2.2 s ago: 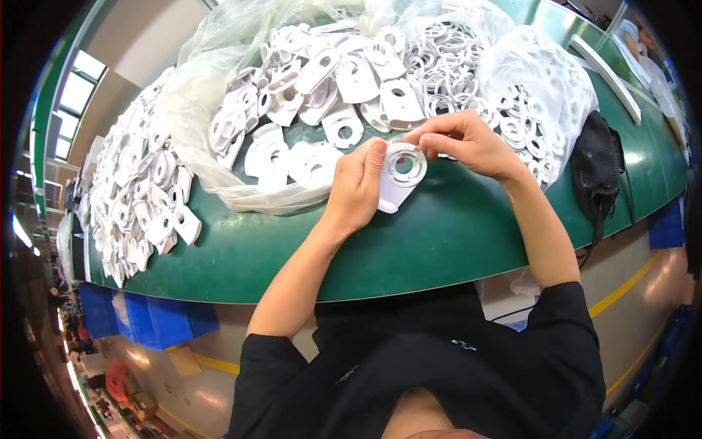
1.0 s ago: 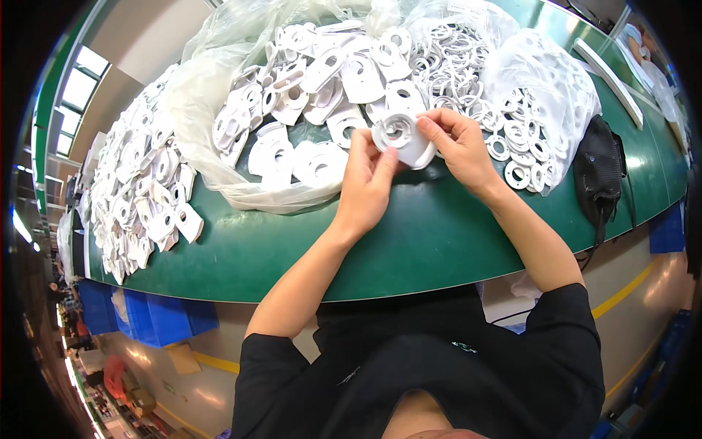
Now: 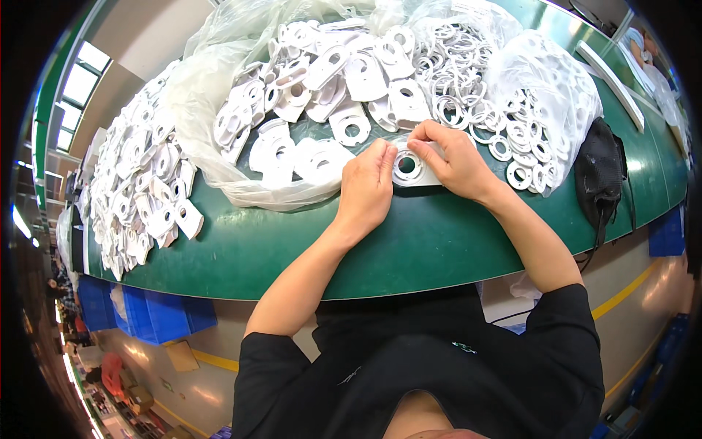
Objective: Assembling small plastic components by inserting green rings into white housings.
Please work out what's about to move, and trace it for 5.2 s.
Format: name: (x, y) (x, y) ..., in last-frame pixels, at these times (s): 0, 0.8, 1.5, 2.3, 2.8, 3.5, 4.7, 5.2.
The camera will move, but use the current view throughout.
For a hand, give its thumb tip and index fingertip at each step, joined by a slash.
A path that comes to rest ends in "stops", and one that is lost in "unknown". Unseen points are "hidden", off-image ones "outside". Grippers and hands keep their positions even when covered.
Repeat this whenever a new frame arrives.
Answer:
white plastic housing: (415, 166) (419, 151) (111, 115) hidden hidden hidden hidden hidden
white plastic housing: (326, 68) hidden hidden (328, 60) (344, 86) (400, 168) (410, 167) (413, 179)
white split ring: (407, 165) (410, 146) hidden hidden hidden hidden hidden hidden
white split ring: hidden hidden hidden (458, 140) (458, 140) (454, 142) (410, 151) (419, 165)
left hand: (394, 148)/(389, 159) (417, 170)/(409, 135) (115, 112)/(113, 115) (342, 74)/(326, 52) (356, 90)/(358, 82) (389, 143)/(411, 142) (411, 166)/(413, 143) (412, 164)/(411, 160)
right hand: (415, 145)/(417, 146) (423, 139)/(424, 130) (429, 127)/(433, 129) (509, 104)/(512, 102) (520, 103)/(520, 95) (452, 153)/(457, 143) (422, 138)/(425, 138) (420, 148)/(415, 149)

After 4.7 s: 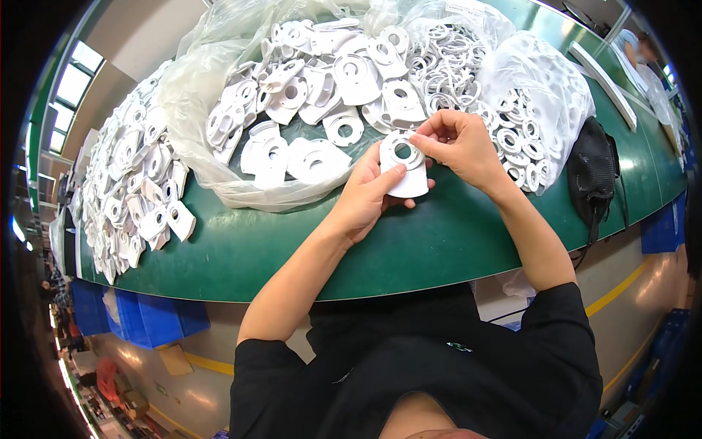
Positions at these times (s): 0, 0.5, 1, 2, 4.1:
white plastic housing: (404, 166) (407, 178) (398, 142) (408, 165) (432, 164)
white split ring: (403, 150) (412, 165) (389, 130) (401, 154) (435, 148)
left hand: (404, 165)/(406, 143) (406, 163)/(404, 160) (386, 147)/(388, 145) (397, 148)/(387, 147) (421, 169)/(416, 155)
right hand: (416, 138)/(418, 137) (413, 147)/(408, 148) (415, 125)/(407, 134) (409, 140)/(412, 143) (428, 134)/(430, 135)

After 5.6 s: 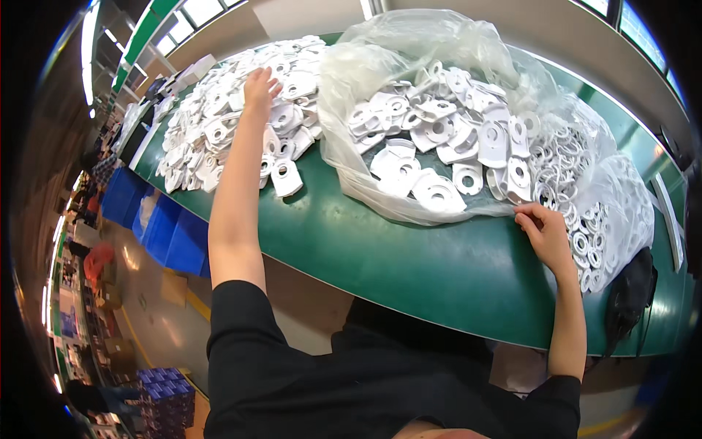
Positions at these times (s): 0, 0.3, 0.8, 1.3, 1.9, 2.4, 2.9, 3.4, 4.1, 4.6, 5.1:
white plastic housing: (467, 177) (467, 177) (464, 172) (484, 168) (498, 226) (500, 216) (508, 225) (508, 228) (506, 238) (506, 250) (512, 229)
white split ring: hidden (541, 233) (541, 233) (541, 233) (541, 233) (522, 246) (508, 214) (507, 219) (507, 231) (507, 240) (503, 227)
left hand: (264, 67)/(262, 66) (427, 127)/(424, 115) (458, 191)/(450, 178) (460, 156)/(458, 134) (490, 197)/(504, 208) (490, 205)/(503, 202) (495, 239)/(509, 212) (498, 227)/(511, 216) (505, 240)/(510, 224) (500, 221)/(492, 232) (500, 208)/(505, 226)
right hand: (520, 216)/(517, 211) (535, 211)/(536, 206) (556, 232)/(561, 222) (564, 243)/(573, 232) (501, 228)/(503, 219) (522, 259)/(531, 255) (528, 214)/(525, 220) (524, 219)/(525, 227) (517, 218)/(512, 214) (511, 222)/(513, 224) (519, 212)/(513, 210)

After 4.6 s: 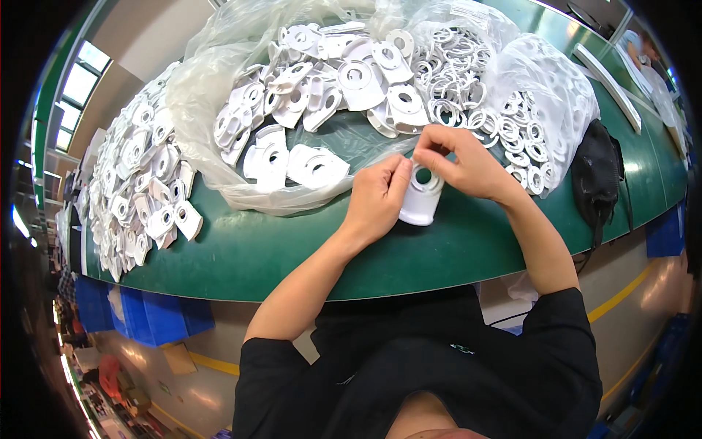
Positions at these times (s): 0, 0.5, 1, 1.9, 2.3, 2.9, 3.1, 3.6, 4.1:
white plastic housing: (421, 192) (421, 166) (423, 181) (413, 138) hidden hidden hidden hidden hidden
white split ring: (424, 177) (412, 165) (412, 177) (411, 124) hidden hidden hidden hidden hidden
left hand: (406, 161)/(405, 174) (397, 149)/(414, 164) (400, 156)/(404, 180) (409, 160)/(393, 152) (186, 92)/(196, 100) (243, 98)/(227, 95) (256, 100)/(232, 109) (337, 123)/(325, 108) (339, 112)/(330, 83)
right hand: (419, 156)/(423, 157) (423, 142)/(417, 143) (418, 161)/(426, 165) (425, 135)/(420, 121) (442, 161)/(421, 143) unknown

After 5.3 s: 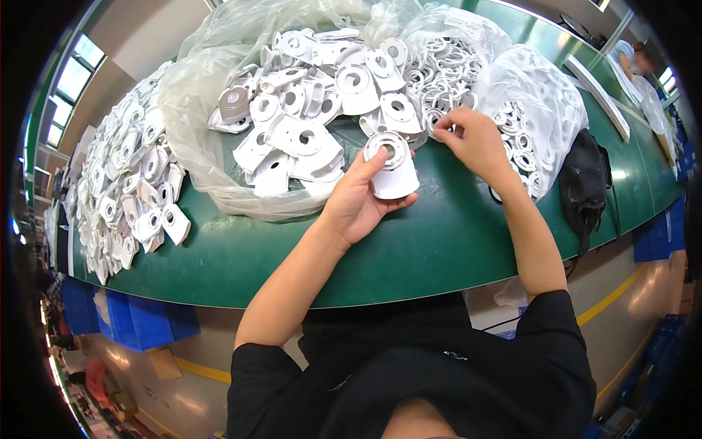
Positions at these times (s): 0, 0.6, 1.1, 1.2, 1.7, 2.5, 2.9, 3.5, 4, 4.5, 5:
white plastic housing: (391, 166) (400, 170) (410, 190) (410, 191) (408, 179) (407, 163) (406, 179) (404, 158) (252, 91) hidden hidden
white plastic housing: (233, 104) (233, 104) (233, 104) (233, 104) (233, 104) (233, 104) (233, 104) (233, 104) (233, 104) (233, 104) (239, 92)
white split ring: (441, 127) (421, 159) (415, 176) (416, 176) (415, 167) (400, 159) (397, 175) (402, 150) hidden hidden hidden
left hand: (383, 149)/(394, 144) (398, 183)/(403, 152) (404, 190)/(420, 166) (409, 186)/(422, 168) (412, 176)/(411, 161) (386, 148)/(396, 150) (386, 154)/(380, 170) (403, 175)/(384, 139) (252, 93)/(252, 86) (166, 98)/(150, 98) (241, 88)/(235, 95)
right hand: (440, 131)/(443, 124) (420, 137)/(411, 131) (418, 167)/(396, 166) (418, 168)/(396, 166) (415, 147)/(408, 150) (408, 141)/(398, 141) (403, 156)/(402, 158) (395, 160)/(403, 146) (418, 141)/(411, 140) (415, 148)/(411, 143) (470, 117)/(476, 116)

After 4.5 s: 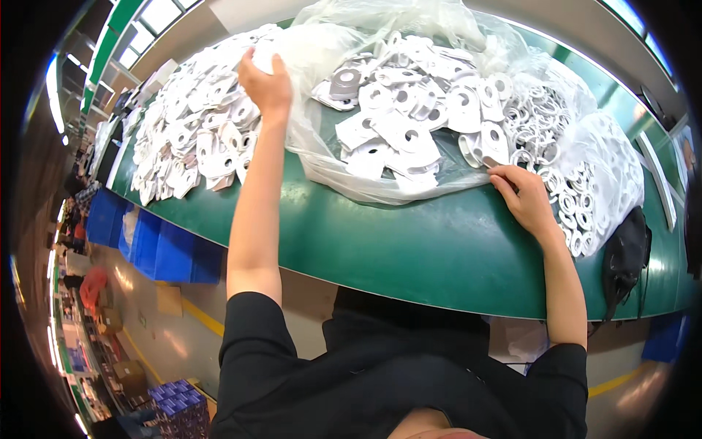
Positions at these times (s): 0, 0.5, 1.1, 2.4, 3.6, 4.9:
white plastic housing: (344, 83) (357, 74) (494, 197) (484, 183) (491, 210) (501, 185)
white split ring: hidden hidden hidden (541, 134) (498, 198) (500, 178)
left hand: (282, 54)/(264, 48) (359, 71)/(350, 75) (485, 160)/(504, 181) (485, 185)/(492, 168) (494, 203)/(502, 189) (482, 163)/(492, 180)
right hand: (499, 178)/(497, 172) (551, 166)/(556, 167) (578, 164)/(584, 159) (551, 144)/(555, 134) (501, 190)/(488, 179) (511, 163)/(502, 164)

